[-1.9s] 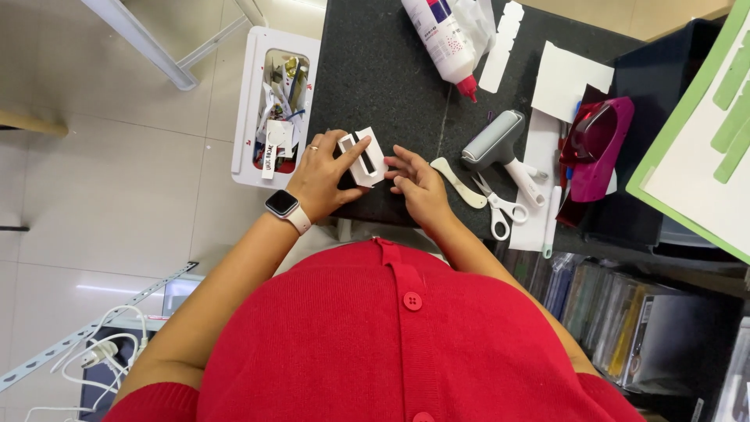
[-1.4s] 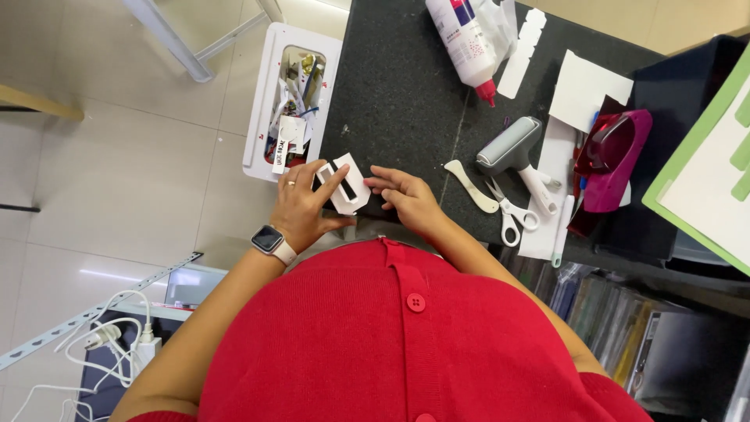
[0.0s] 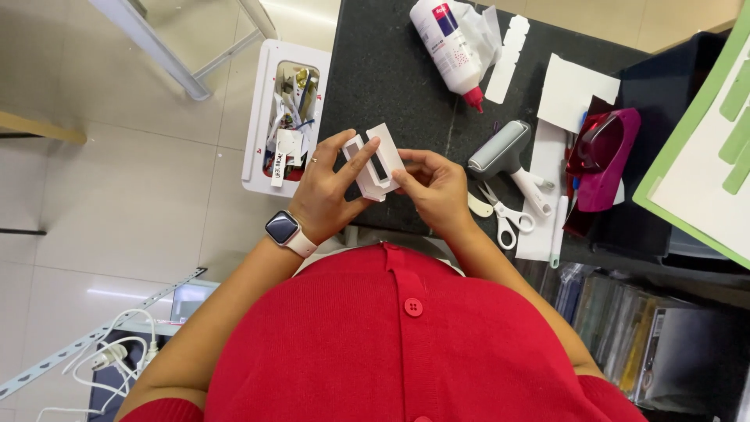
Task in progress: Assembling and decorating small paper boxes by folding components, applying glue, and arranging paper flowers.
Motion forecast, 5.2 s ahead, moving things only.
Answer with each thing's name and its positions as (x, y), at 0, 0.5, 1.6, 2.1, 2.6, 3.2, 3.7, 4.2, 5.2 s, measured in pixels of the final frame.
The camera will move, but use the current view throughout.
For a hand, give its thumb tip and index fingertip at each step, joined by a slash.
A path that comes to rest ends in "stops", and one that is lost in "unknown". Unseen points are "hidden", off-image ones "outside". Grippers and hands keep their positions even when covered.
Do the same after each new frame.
white folded paper box piece: (374, 162) (388, 146) stops
left hand: (379, 191)/(380, 142) (387, 178)/(391, 125) (378, 180)/(373, 139) (381, 174)/(371, 142) (377, 176)/(371, 142) (383, 176)/(369, 141) (383, 177)/(372, 138) (378, 175)/(388, 112) (382, 179)/(383, 110)
right hand: (389, 173)/(396, 150) (395, 171)/(406, 132) (399, 165)/(405, 123) (396, 167)/(396, 129) (394, 168)/(394, 124) (393, 167)/(388, 113) (393, 171)/(393, 110) (390, 171)/(395, 118) (392, 169)/(397, 115)

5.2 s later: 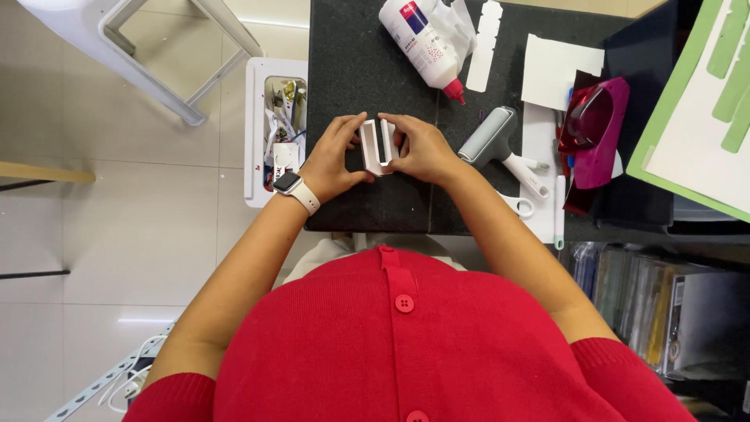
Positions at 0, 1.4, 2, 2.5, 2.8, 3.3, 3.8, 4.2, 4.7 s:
left hand: (374, 181)/(365, 114) (375, 181)/(370, 113) (375, 184)/(370, 116) (373, 176)/(372, 116) (374, 178)/(373, 114) (375, 176)/(370, 114) (373, 176)/(367, 113) (384, 182)/(380, 114) (383, 172)/(384, 119)

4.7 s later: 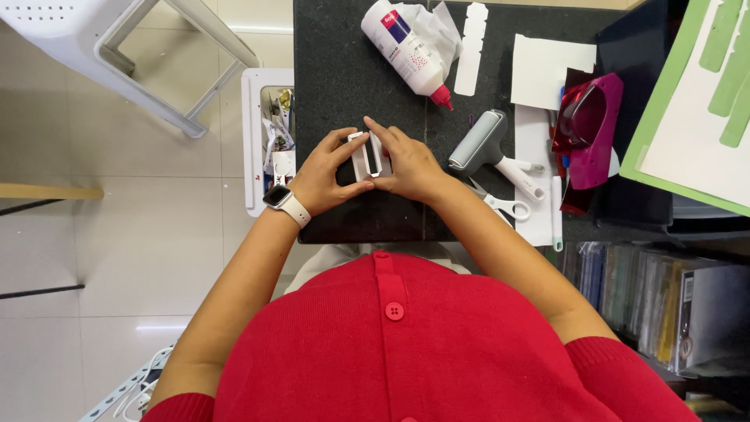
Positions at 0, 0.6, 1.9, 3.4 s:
white folded paper box piece: (368, 157) (368, 157) (372, 158) (334, 192)
left hand: (373, 185)/(370, 132) (373, 186)/(369, 131) (358, 162)/(370, 135) (320, 220)/(317, 199)
right hand: (370, 185)/(366, 119) (380, 181)/(373, 131) (368, 185)/(392, 174) (373, 208)/(373, 184)

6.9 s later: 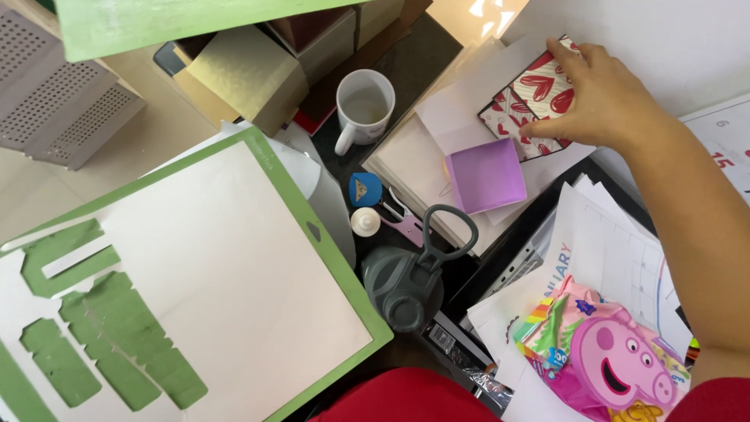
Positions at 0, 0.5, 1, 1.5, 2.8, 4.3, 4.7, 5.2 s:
right hand: (523, 135)/(554, 38) (533, 115)/(569, 35) outside/(347, 376) outside outside outside outside outside

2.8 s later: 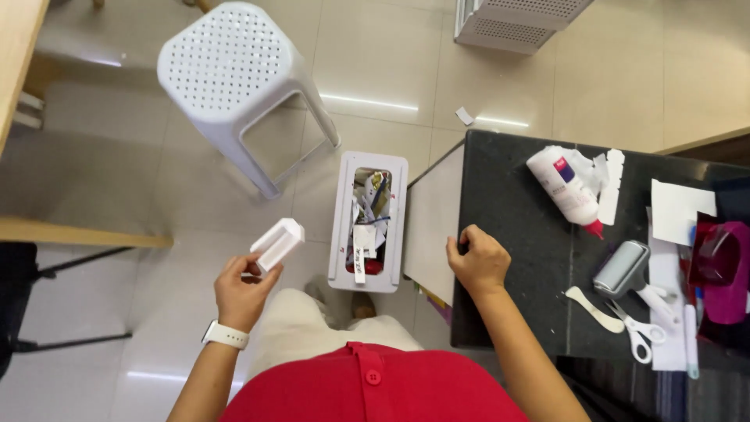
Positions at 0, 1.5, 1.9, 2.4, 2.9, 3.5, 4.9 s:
white folded paper box piece: (277, 244) outside outside outside outside outside outside
left hand: (277, 268)/(259, 258) outside outside outside outside outside outside
right hand: (451, 243)/(464, 250) (439, 77)/(444, 71) outside outside outside outside outside

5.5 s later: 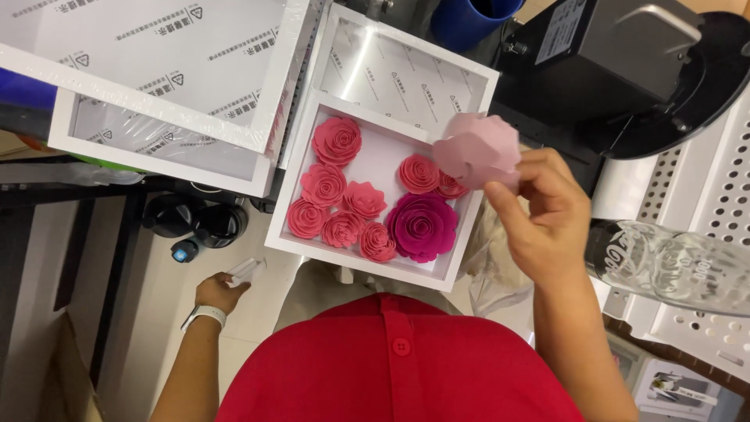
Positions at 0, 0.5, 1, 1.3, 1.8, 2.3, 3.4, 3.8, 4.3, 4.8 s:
white folded paper box piece: (244, 272) (241, 292) (245, 291) (245, 292) (247, 294) (254, 290) (498, 353) (631, 410) outside outside
large pale mauve paper rose: (478, 151) (465, 128) (411, 154) (380, 164) (380, 175) (380, 175) hidden hidden hidden hidden
small pink paper rose: (377, 241) (377, 241) (377, 241) (377, 241) (379, 245) (395, 255) outside outside outside outside
left hand: (248, 284)/(234, 283) (246, 305)/(232, 306) (249, 305)/(236, 305) (251, 305)/(236, 306) (252, 308)/(238, 309) (257, 303)/(243, 301) (489, 360)/(478, 352) (623, 411)/(619, 404) outside outside
right hand: (489, 181)/(500, 181) (479, 160)/(485, 163) (424, 184)/(436, 185) (403, 190)/(400, 191) (390, 265)/(385, 248) (414, 274)/(418, 273) outside outside outside outside

